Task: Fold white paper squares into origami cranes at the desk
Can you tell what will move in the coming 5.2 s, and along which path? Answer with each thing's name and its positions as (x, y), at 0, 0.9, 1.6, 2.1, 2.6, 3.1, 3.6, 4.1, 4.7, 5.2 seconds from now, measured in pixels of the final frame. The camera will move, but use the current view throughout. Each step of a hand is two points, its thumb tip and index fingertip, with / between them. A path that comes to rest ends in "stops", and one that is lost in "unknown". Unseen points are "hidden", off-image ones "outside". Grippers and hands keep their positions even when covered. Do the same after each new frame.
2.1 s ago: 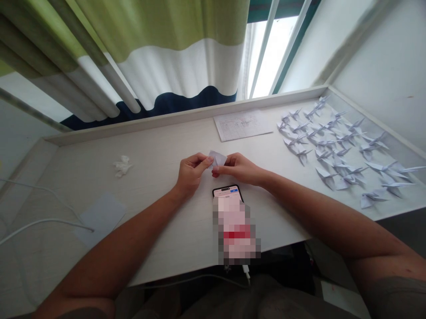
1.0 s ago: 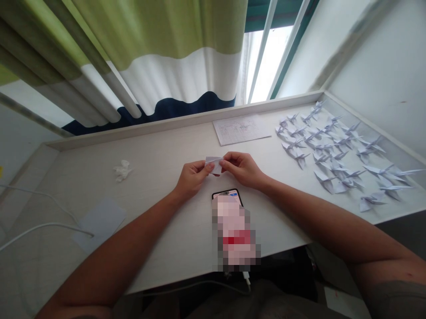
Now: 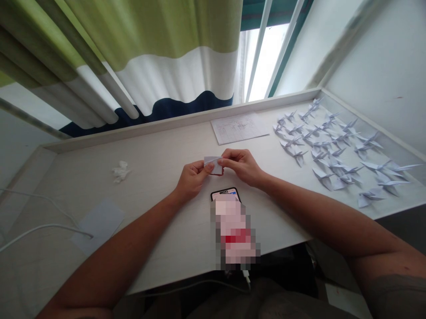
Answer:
small folded white origami paper: (213, 165) (212, 169) (213, 170) (215, 174) (215, 157) (213, 164) (215, 167) (214, 168) (217, 166) (220, 171)
left hand: (218, 164)/(219, 168) (221, 167)/(219, 170) (222, 170)/(220, 172) (224, 175)/(222, 178) (217, 165)/(213, 168) (214, 163)/(212, 167) (219, 169)/(214, 172) (218, 168)/(213, 172) (223, 174)/(221, 162) (223, 171)/(222, 171)
right hand: (217, 161)/(223, 167) (215, 168)/(218, 168) (217, 168)/(221, 172) (222, 162)/(224, 175) (221, 154)/(221, 161) (213, 171)/(219, 179) (210, 174)/(215, 183) (211, 182)/(215, 184) (215, 163)/(226, 171) (217, 166)/(215, 164)

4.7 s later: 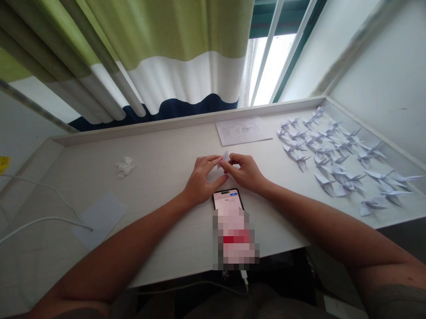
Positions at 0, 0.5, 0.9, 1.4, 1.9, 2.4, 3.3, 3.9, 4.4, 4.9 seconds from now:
left hand: (226, 174)/(224, 162) (227, 171)/(225, 172) (222, 165)/(223, 168) (224, 167)/(222, 167) (227, 173)/(223, 172) (225, 170)/(221, 171) (226, 172)/(223, 173) (220, 163)/(222, 171) (226, 170)/(223, 176) (225, 169)/(221, 177)
right hand: (218, 163)/(229, 171) (220, 166)/(219, 164) (223, 164)/(220, 166) (225, 162)/(227, 158) (224, 163)/(225, 162) (220, 169)/(220, 165) (221, 164)/(221, 168) (224, 160)/(226, 165) stops

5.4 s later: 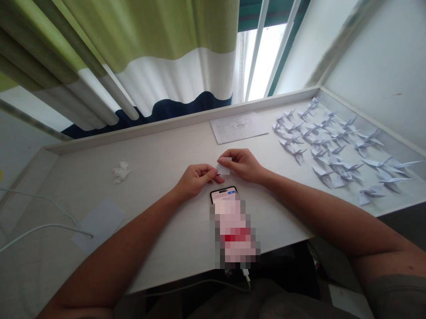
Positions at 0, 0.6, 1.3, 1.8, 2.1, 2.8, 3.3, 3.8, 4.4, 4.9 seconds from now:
small folded white origami paper: (224, 167) (222, 172) (222, 171) (223, 171) (223, 171) (223, 171) (223, 172) (223, 172) (215, 160) (216, 160)
left hand: (222, 170)/(220, 177) (223, 171)/(220, 179) (220, 187)/(222, 177) (221, 193)/(223, 175) (220, 192)/(222, 177) (221, 193)/(223, 177) (219, 190)/(222, 178) (221, 175)/(221, 177) (214, 163)/(213, 165) (218, 168)/(216, 168)
right hand: (218, 161)/(219, 165) (215, 164)/(218, 171) (217, 164)/(219, 169) (217, 164)/(221, 169) (217, 164)/(220, 169) (218, 165)/(220, 169) (217, 165)/(220, 169) (216, 166)/(218, 171) (221, 168)/(210, 167) (216, 164)/(217, 165)

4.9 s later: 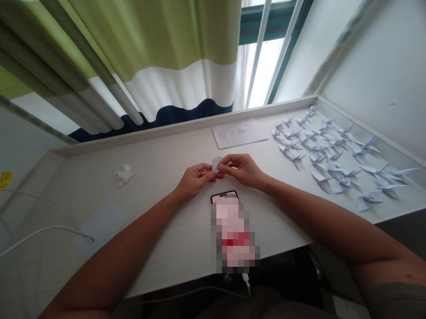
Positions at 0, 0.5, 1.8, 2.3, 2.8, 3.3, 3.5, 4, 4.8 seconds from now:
small folded white origami paper: (217, 165) (217, 165) (216, 165) (221, 168) (220, 167) (213, 163) (212, 164) (215, 168) (217, 175)
left hand: (220, 172)/(218, 172) (222, 174)/(219, 176) (222, 173)/(217, 177) (220, 168)/(223, 178) (224, 176)/(218, 183) (220, 168)/(218, 175) (220, 168)/(218, 175) (222, 168)/(219, 172) (219, 169)/(208, 173)
right hand: (217, 168)/(219, 169) (216, 168)/(222, 165) (218, 164)/(221, 160) (217, 164)/(219, 160) (217, 164)/(220, 161) (218, 163)/(218, 158) (216, 166)/(217, 158) (216, 167)/(218, 162) (217, 169)/(220, 170)

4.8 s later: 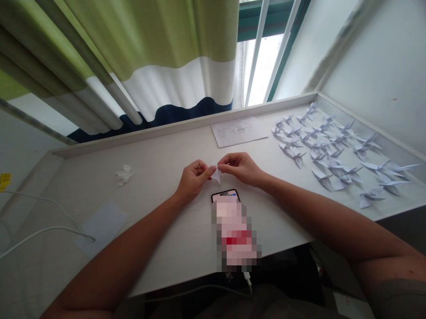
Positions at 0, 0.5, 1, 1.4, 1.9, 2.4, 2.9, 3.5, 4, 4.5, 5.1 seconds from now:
small folded white origami paper: (216, 174) (216, 174) (215, 173) (216, 171) (216, 171) (215, 167) (216, 172) (218, 174) (219, 173) (210, 166) (211, 167)
left hand: (218, 168)/(208, 172) (221, 171)/(212, 168) (214, 167)/(212, 167) (218, 168)/(213, 166) (218, 169)/(213, 167) (219, 173)/(209, 161) (218, 169)/(212, 166) (221, 172)/(214, 166) (220, 172)/(214, 169) (214, 166)/(211, 163) (213, 167)/(212, 160)
right hand: (217, 168)/(220, 169) (215, 170)/(213, 166) (216, 172)/(214, 172) (215, 168)/(215, 168) (215, 169)/(216, 169) (216, 163)/(216, 164) (214, 167)/(212, 168) (213, 168)/(216, 171) (216, 164)/(219, 171) (218, 176)/(212, 178) (219, 174)/(214, 178)

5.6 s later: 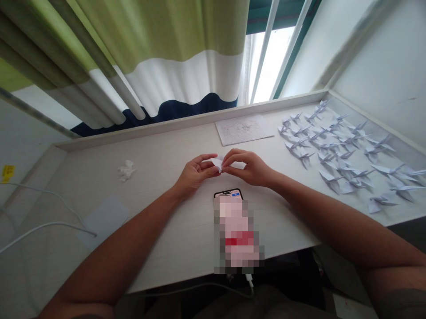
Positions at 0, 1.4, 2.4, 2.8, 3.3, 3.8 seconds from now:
left hand: (220, 169)/(218, 156) (221, 172)/(218, 160) (221, 170)/(220, 159) (223, 175)/(221, 160) (221, 170)/(215, 164) (223, 170)/(217, 166)

